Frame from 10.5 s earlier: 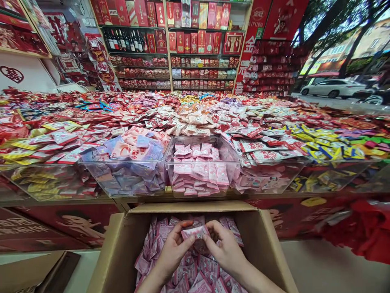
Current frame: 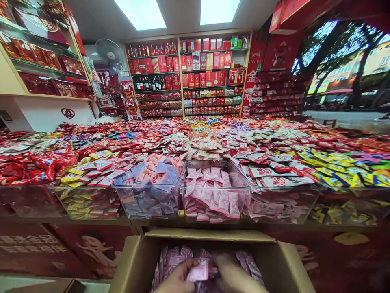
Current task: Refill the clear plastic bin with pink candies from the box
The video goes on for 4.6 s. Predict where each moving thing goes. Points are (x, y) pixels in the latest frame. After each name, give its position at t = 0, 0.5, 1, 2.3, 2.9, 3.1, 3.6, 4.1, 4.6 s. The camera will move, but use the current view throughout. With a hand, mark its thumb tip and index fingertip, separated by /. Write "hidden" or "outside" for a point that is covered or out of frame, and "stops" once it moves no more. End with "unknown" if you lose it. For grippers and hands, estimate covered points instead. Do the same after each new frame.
pink candy packet: hidden (210, 264) (206, 280) hidden hidden hidden hidden hidden hidden
pink candy packet: (199, 270) (190, 263) (182, 258) hidden (202, 266) (208, 270) (211, 266) (207, 226) hidden
left hand: (199, 291)/(201, 275) (206, 276)/(196, 271) (192, 286)/(190, 274) unknown

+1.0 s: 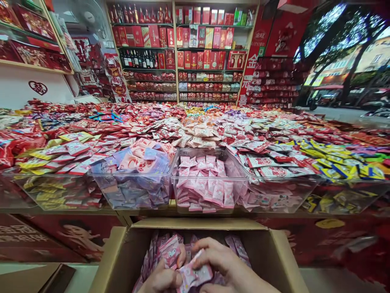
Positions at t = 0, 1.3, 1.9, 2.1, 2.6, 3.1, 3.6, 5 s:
pink candy packet: (171, 251) hidden (192, 258) (197, 262) (201, 256) (200, 222) hidden hidden
pink candy packet: hidden hidden hidden hidden hidden (176, 276) hidden (200, 249)
right hand: outside/(192, 266) (198, 152)/(194, 149) (207, 243)/(207, 246) (202, 264)/(200, 252) (209, 252)/(215, 254) (221, 234)/(210, 224) (214, 157)/(214, 158) (210, 265)/(211, 272)

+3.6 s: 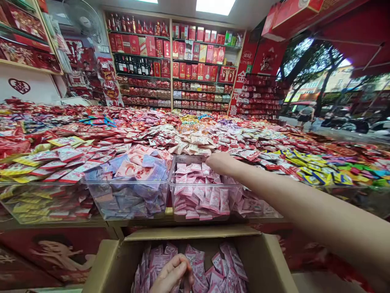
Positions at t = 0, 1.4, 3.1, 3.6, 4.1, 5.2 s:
left hand: (187, 260)/(189, 271) (188, 253)/(187, 245) unknown
right hand: (211, 164)/(211, 166) (208, 277)/(209, 284) (209, 162)/(210, 164) (209, 164)/(209, 166) outside (202, 259)/(202, 260)

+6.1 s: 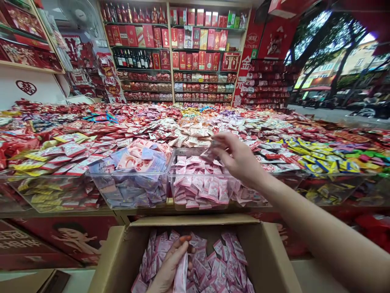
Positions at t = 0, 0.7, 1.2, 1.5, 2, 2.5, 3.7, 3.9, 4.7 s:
small bunch of pink candy packets: (181, 274) (187, 269) (188, 276) (188, 270) (187, 267) (189, 265) (190, 266) stops
left hand: (188, 243)/(188, 239) (194, 251)/(192, 243) (194, 256)/(191, 243) (194, 255)/(191, 242) (192, 250)/(188, 241) (194, 252)/(188, 240) (195, 255)/(192, 248) stops
right hand: (215, 158)/(209, 150) (205, 168)/(202, 167) (201, 174)/(203, 172) (201, 165)/(204, 166) (214, 175)/(213, 173) (216, 168)/(211, 167) (211, 169)/(207, 169) (208, 171)/(205, 173) (223, 182)/(222, 178)

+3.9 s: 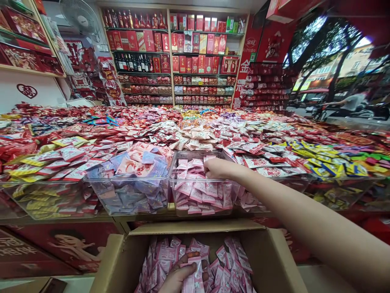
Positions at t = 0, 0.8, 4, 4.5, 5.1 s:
small bunch of pink candy packets: (193, 278) (195, 275) hidden (194, 269) (192, 274)
right hand: (211, 175)/(207, 176) (227, 187)/(225, 182) (209, 166)/(206, 168) (214, 166)/(215, 166) (219, 171)/(217, 172)

